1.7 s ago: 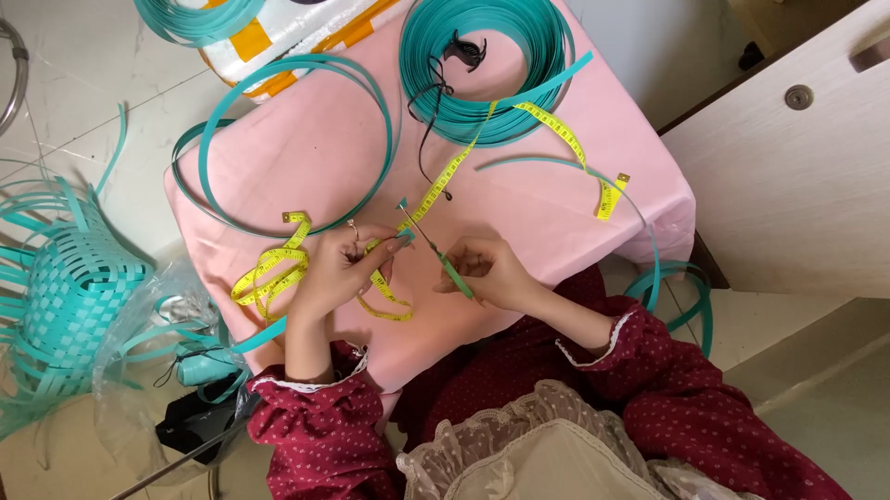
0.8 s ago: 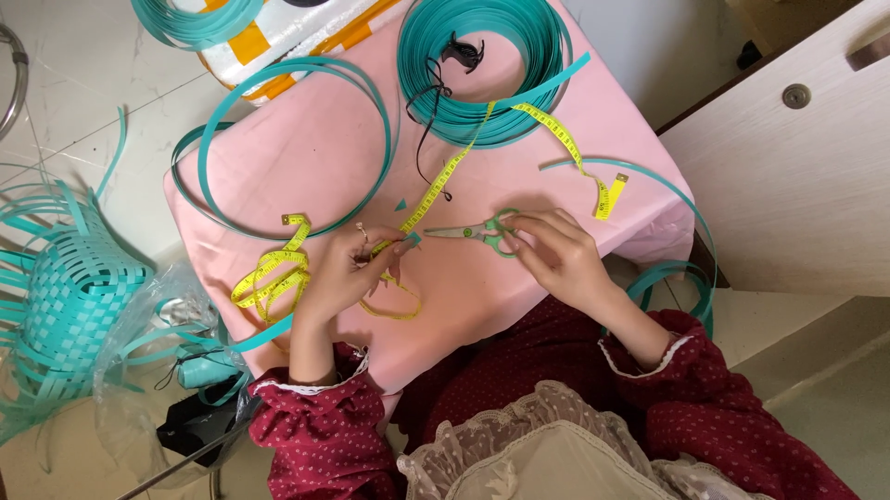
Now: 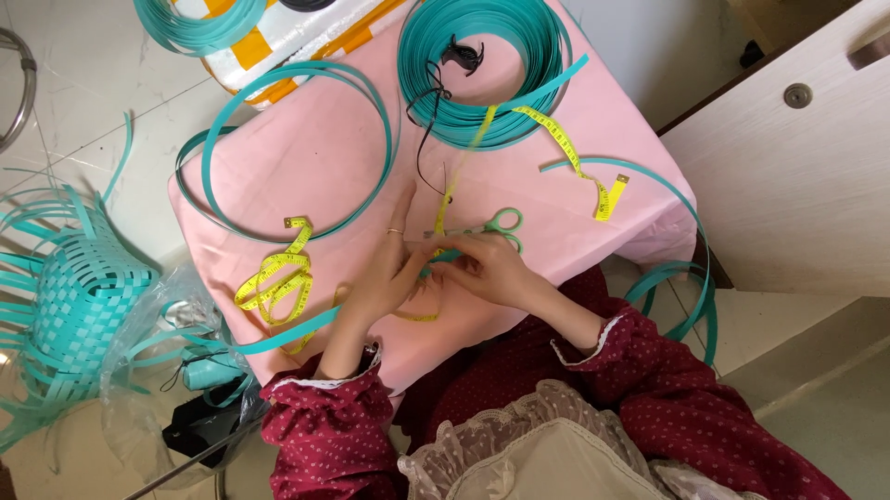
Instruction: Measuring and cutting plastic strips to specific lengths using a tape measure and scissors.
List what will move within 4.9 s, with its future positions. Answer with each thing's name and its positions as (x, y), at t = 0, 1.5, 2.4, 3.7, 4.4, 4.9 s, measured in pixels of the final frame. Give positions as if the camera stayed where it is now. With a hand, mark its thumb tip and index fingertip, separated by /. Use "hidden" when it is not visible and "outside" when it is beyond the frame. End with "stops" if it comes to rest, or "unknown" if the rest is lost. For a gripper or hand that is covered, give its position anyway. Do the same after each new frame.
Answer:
yellow tape measure: (439, 229) (514, 240) (502, 233) (496, 217) (495, 213) (497, 207)
teal plastic strip: (295, 332) (187, 251) (109, 181) (247, 110) (294, 73) (286, 78)
right hand: (438, 262)/(436, 242) (536, 196)/(540, 165) (519, 208)/(529, 167) (515, 207)/(519, 170) (511, 206)/(513, 171) (510, 204)/(509, 173)

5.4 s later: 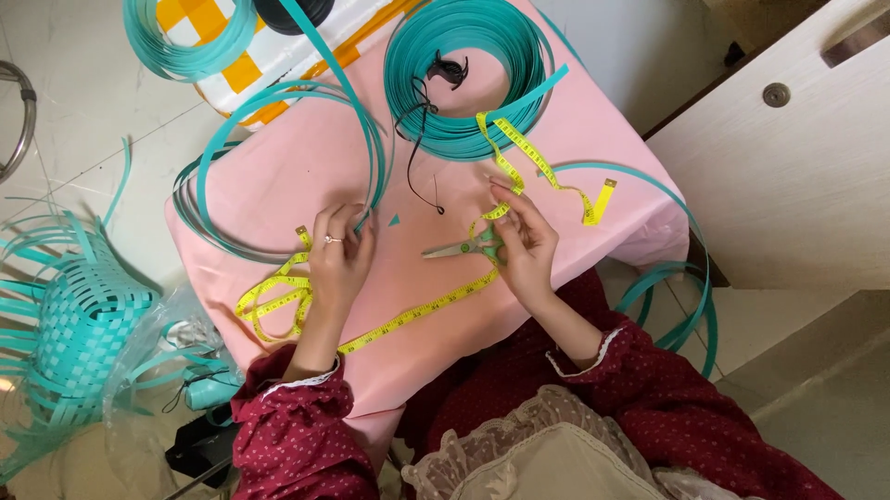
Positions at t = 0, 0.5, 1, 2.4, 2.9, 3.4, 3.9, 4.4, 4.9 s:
yellow tape measure: (487, 219) (489, 219) (450, 241) (450, 250) stops
left hand: (366, 220)/(361, 210) (386, 230)/(387, 224) (383, 234)/(379, 243) (379, 233)/(378, 236) (386, 235)/(386, 238) (416, 244)/(418, 219) (420, 244)/(421, 202) stops
right hand: (496, 218)/(493, 188) (497, 219)/(490, 193) (479, 256)/(470, 232) (535, 274)/(522, 257) (589, 247)/(562, 228) (570, 243)/(558, 236) (547, 250)/(540, 255) (543, 238)/(535, 248) (490, 227)/(484, 208)

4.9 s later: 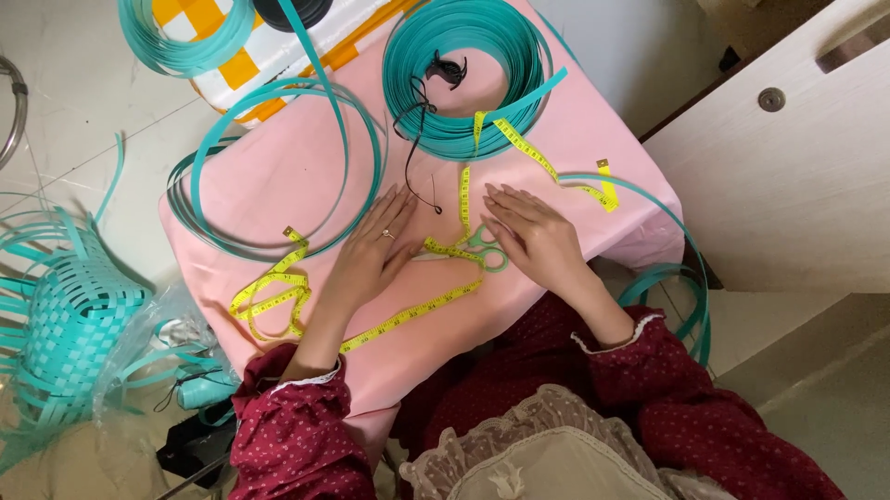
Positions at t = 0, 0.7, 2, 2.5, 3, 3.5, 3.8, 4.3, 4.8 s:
right hand: (489, 225)/(483, 206) (467, 243)/(468, 184) (507, 241)/(498, 214) (507, 238)/(504, 215) (513, 244)/(506, 221) (509, 250)/(508, 227) (516, 255)/(508, 228) (466, 232)/(463, 182) (487, 266)/(484, 207)

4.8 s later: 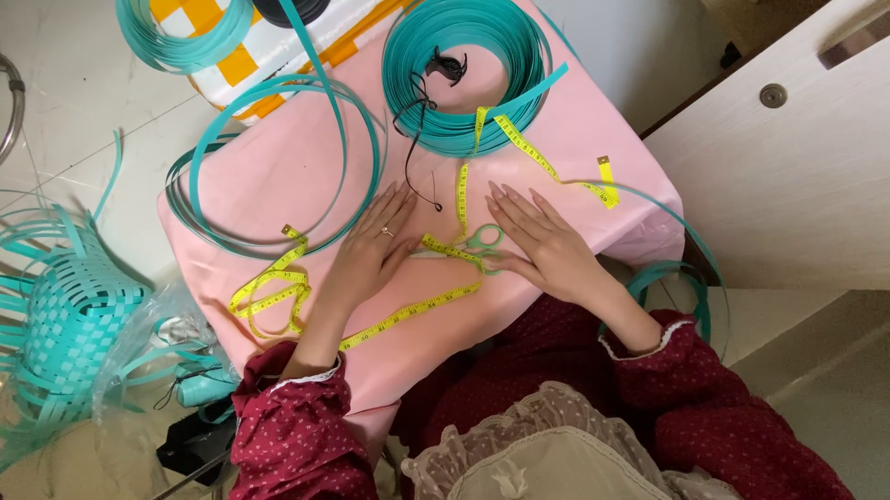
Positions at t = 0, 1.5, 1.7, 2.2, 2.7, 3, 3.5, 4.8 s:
long teal plastic strip: (704, 244) (704, 244) (704, 244) (704, 244) (704, 244) (736, 280) (675, 247) (502, 153)
left hand: (414, 240)/(417, 199) (415, 247)/(417, 202) (412, 233)/(404, 188) (391, 216)/(351, 170) (373, 222)/(365, 210) (392, 228)/(379, 228) (406, 252)/(423, 242) (225, 396)/(252, 407)
right hand: (488, 265)/(485, 207) (527, 246)/(518, 240) (527, 249)/(517, 242) (529, 248)/(518, 243) (541, 241)/(536, 237) (641, 216)/(684, 189) (542, 256)/(533, 215) (543, 77)/(548, 74)

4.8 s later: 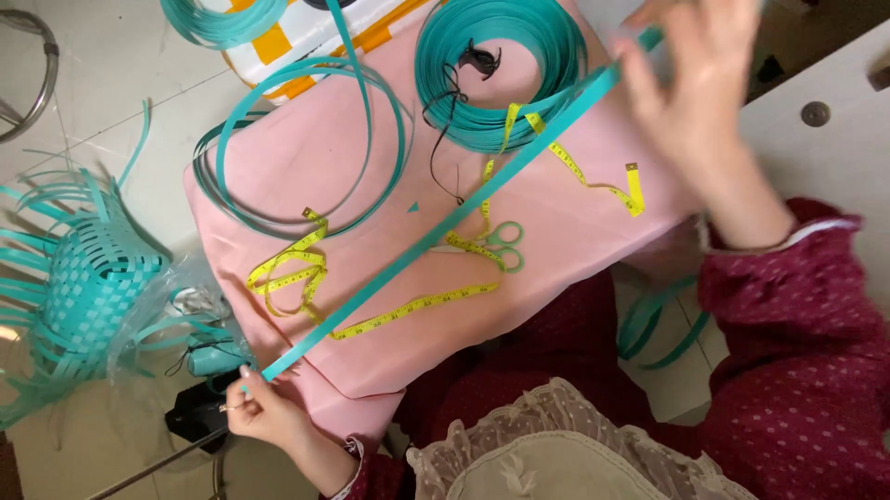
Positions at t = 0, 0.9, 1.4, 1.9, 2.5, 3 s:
yellow tape measure: (470, 247) (470, 247) (470, 247) (447, 303) (432, 300) (511, 229)
long teal plastic strip: (535, 146) (539, 197) (525, 204) (519, 208) (488, 192) (493, 200)
left hand: (240, 370)/(264, 384) (278, 343)/(295, 362) (265, 360)/(285, 376) (264, 360)/(285, 376) (231, 382)/(263, 399) (240, 373)/(266, 395)
right hand: (583, 72)/(587, 69) (346, 254)/(345, 252) (465, 320)/(461, 302) (457, 327)/(459, 312) (295, 335)/(263, 307) (548, 242)/(536, 243)

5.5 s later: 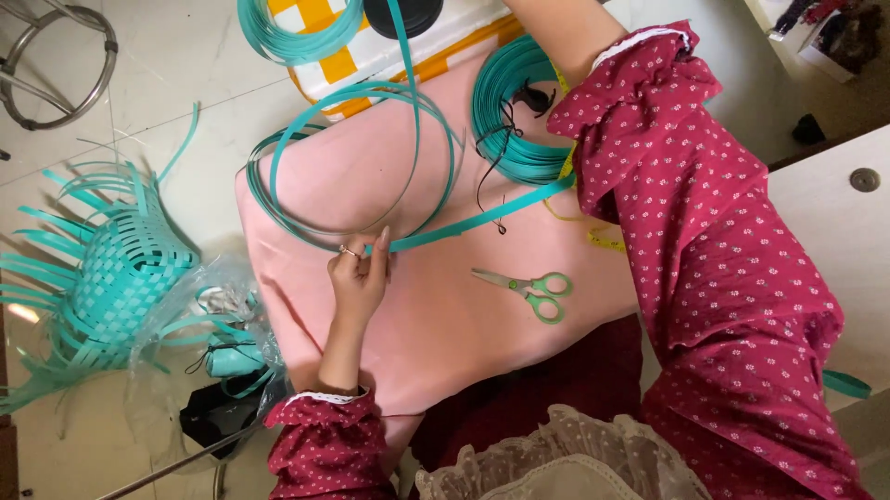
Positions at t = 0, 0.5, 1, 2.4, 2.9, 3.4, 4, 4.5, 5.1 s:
yellow tape measure: hidden hidden hidden hidden (564, 189) (580, 173) stops
long teal plastic strip: (521, 203) (520, 203) (521, 203) (523, 200) (545, 184) (612, 173) (616, 179) stops
left hand: (385, 237)/(391, 248) (384, 238)/(391, 249) (384, 237)/(392, 247) (384, 234)/(392, 245) (377, 224)/(380, 249) (406, 200)/(418, 210) (390, 205)/(407, 189) (397, 211)/(390, 199) (392, 211)/(377, 209)

